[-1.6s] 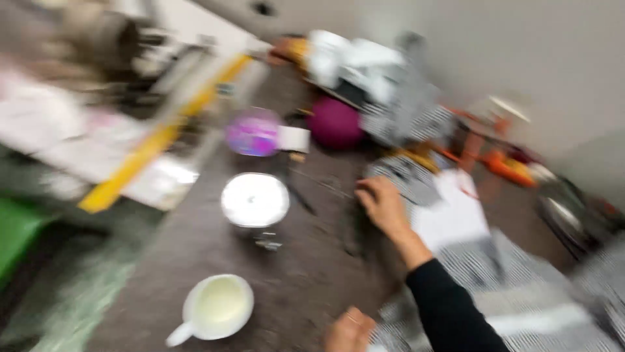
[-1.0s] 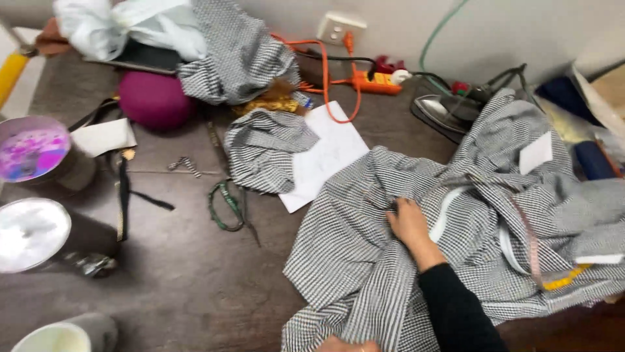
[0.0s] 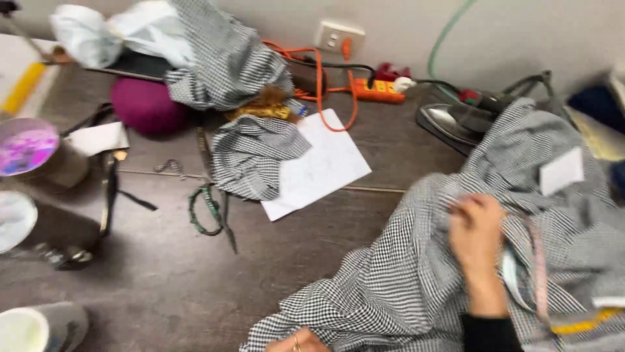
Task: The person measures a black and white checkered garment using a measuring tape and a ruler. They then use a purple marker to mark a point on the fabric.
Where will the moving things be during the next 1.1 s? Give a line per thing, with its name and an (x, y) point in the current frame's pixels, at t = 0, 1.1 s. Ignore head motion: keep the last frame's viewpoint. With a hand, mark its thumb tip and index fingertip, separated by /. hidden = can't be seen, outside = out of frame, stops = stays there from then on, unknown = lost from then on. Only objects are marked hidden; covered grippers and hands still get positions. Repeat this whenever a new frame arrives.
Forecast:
large black and white checkered garment: (459, 259) (411, 226)
yellow and white measuring tape: (540, 279) (311, 309)
small checkered fabric scrap: (254, 156) (278, 150)
right hand: (452, 220)/(450, 210) (289, 200)/(283, 188)

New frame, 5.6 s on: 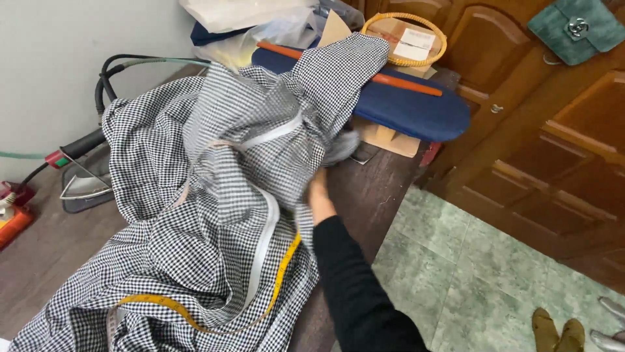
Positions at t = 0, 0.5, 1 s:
large black and white checkered garment: (210, 205) (188, 230) outside
right hand: (308, 162)/(327, 158) (189, 211)/(184, 202) outside

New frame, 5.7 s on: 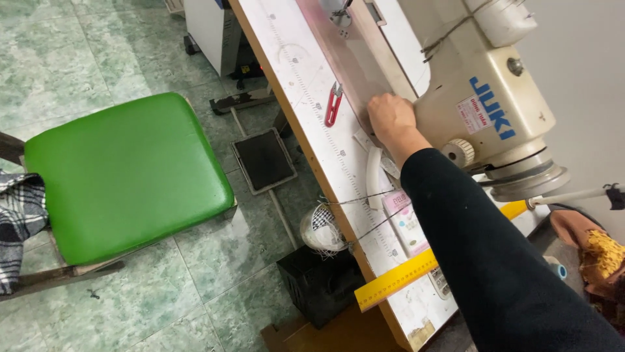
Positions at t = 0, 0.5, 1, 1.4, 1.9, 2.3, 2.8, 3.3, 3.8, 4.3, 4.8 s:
right hand: (384, 115)/(384, 117) (416, 151)/(421, 137) outside outside unknown

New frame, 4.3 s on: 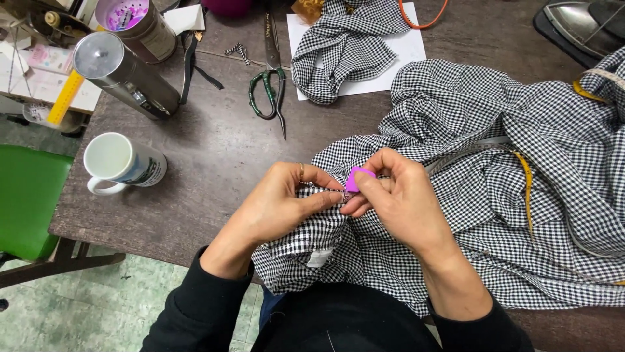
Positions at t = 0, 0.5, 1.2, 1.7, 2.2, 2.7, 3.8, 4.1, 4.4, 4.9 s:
large black and white checkered garment: (483, 186) (483, 186) (476, 186) (471, 186) (471, 186) (473, 186) (510, 133) (519, 177) (517, 196) (488, 200)
purple tailor's chalk marker: (358, 180) (373, 177) (338, 195) (330, 203) (329, 204) (329, 199) (378, 65) (385, 71) stops
left hand: (341, 198)/(344, 193) (334, 186)/(335, 197) (321, 206)/(321, 199) (317, 200)/(319, 196) (316, 200)/(319, 196) (318, 202)/(322, 199) (269, 174)/(277, 181) (252, 174)/(260, 179) (235, 167)/(239, 176) (217, 173)/(218, 175)
right hand: (356, 174)/(354, 182) (370, 171)/(367, 177) (335, 195)/(337, 196) (325, 204)/(330, 206) (325, 203)/(329, 207) (325, 196)/(329, 200) (379, 62)/(378, 71) (421, 62)/(413, 74) (539, 133)/(534, 138) (425, 194)/(419, 165)

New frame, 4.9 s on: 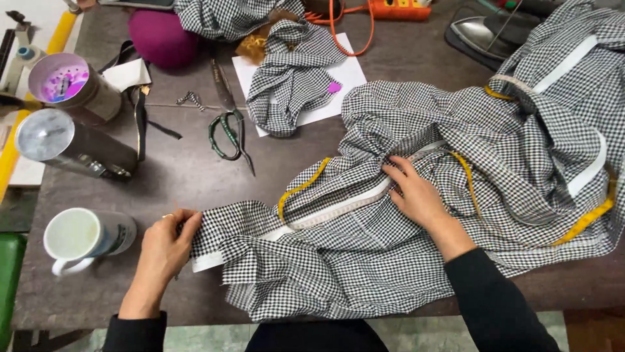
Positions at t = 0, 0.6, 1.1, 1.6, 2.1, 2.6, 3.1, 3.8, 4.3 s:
large black and white checkered garment: (444, 191) (444, 186) (459, 175) (462, 176) (457, 177) (456, 177) (455, 183) (446, 186) (452, 187)
yellow and white measuring tape: (457, 156) (497, 178) (546, 197) (538, 202) (539, 209) (541, 217) stops
left hand: (201, 217)/(201, 218) (261, 207)/(259, 206) (320, 196)/(314, 200) (379, 282)/(363, 297) (325, 213)/(319, 213) (327, 197)/(327, 201) (330, 203)/(318, 201) (283, 203)/(277, 198) (301, 219)/(279, 208)
right hand: (394, 194)/(383, 170) (515, 177)/(508, 162) (552, 193)/(549, 185) (541, 198)/(540, 187) (542, 205)/(538, 188) (545, 209)/(539, 193) (533, 214)/(529, 195) (513, 205)/(513, 197) (382, 218)/(376, 213)

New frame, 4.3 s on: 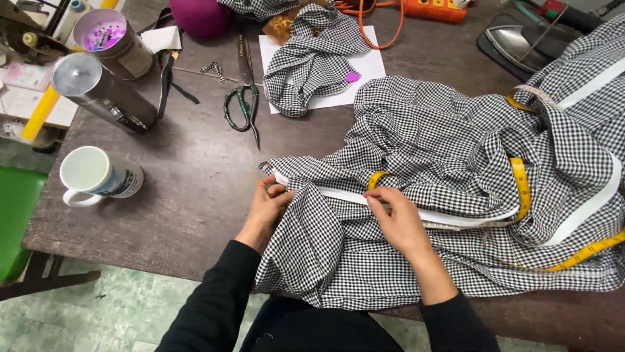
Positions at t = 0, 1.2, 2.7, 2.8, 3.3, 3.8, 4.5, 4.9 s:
large black and white checkered garment: (459, 196) (470, 171) stops
yellow and white measuring tape: (521, 191) (403, 222) (541, 298) (543, 292) (471, 255) (567, 282) outside outside
left hand: (294, 192)/(277, 179) (398, 225)/(412, 207) (521, 306)/(532, 279) (505, 291)/(520, 278) (266, 180)/(273, 171) (544, 294)/(552, 241) (621, 277)/(618, 292) unknown
right hand: (368, 198)/(365, 194) (408, 246)/(401, 248) (546, 304)/(540, 295) (562, 305)/(551, 292) outside (611, 278)/(593, 277) outside outside

